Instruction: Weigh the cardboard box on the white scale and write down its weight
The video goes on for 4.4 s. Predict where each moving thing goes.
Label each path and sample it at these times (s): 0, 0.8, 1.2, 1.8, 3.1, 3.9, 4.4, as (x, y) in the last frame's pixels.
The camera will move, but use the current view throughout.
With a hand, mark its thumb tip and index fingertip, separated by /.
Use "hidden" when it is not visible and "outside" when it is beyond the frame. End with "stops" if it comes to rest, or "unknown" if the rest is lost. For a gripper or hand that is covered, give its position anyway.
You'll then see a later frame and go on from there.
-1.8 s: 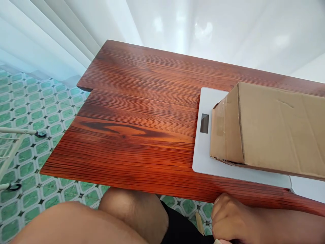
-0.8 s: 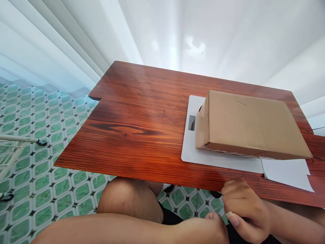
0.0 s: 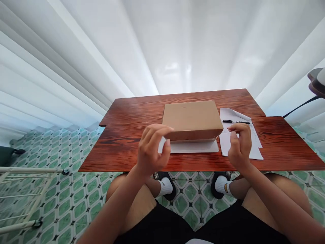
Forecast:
brown cardboard box: (192, 120) (193, 120) (193, 121) (194, 121) (139, 114) (131, 124) (133, 125)
left hand: (167, 140)/(174, 132) (161, 128)/(161, 117) (161, 129)/(163, 118) (161, 129)/(165, 119) (95, 133)/(105, 120) (94, 139)/(98, 129) (99, 141)/(101, 131)
right hand: (233, 132)/(227, 130) (225, 128)/(218, 118) (223, 128)/(217, 118) (221, 129)/(213, 122) (160, 112)/(158, 109) (147, 118)/(145, 120) (147, 119)/(144, 121)

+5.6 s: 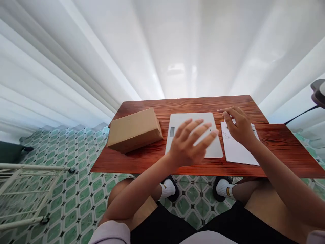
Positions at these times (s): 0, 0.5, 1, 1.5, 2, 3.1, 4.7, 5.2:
black pen: (240, 129) (240, 129) (238, 128) (280, 136) (277, 136) (276, 137) (237, 126) (230, 131)
left hand: (203, 143)/(216, 133) (265, 173)/(273, 172) (255, 164)/(257, 162) (252, 166)/(252, 163) (250, 164)/(254, 161) (249, 164)/(254, 161) (255, 165)/(260, 169) (253, 168)/(254, 176)
right hand: (225, 113)/(217, 114) (249, 126)/(245, 123) (247, 129)/(244, 129) (258, 130)/(265, 133) (252, 134)/(258, 138) (252, 134)/(259, 139) (246, 130)/(247, 127) (245, 126)/(240, 132)

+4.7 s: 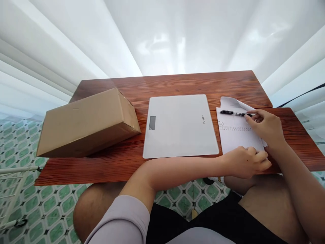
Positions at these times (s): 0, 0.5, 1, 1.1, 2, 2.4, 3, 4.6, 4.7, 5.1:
brown cardboard box: (89, 124) (89, 124) (89, 124) (89, 124) (89, 124) (104, 121) (103, 122) (156, 102) (163, 104) (182, 108)
left hand: (254, 161)/(258, 164) (255, 170)/(252, 174) (180, 150)/(185, 140) (145, 141)/(151, 131) (21, 156)/(18, 142) (40, 145)/(45, 135) (54, 145)/(51, 136) unknown
right hand: (246, 117)/(247, 114) (248, 113)/(239, 120) (241, 117)/(233, 121) (235, 118)/(229, 122) (121, 112)/(130, 100) unknown

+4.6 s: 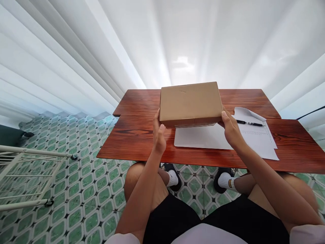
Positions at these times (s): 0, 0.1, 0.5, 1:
brown cardboard box: (191, 104) (197, 106) (210, 110) (211, 113)
right hand: (223, 111)/(216, 101) (228, 112)/(221, 103) (241, 115)/(231, 108) (242, 118)/(232, 111)

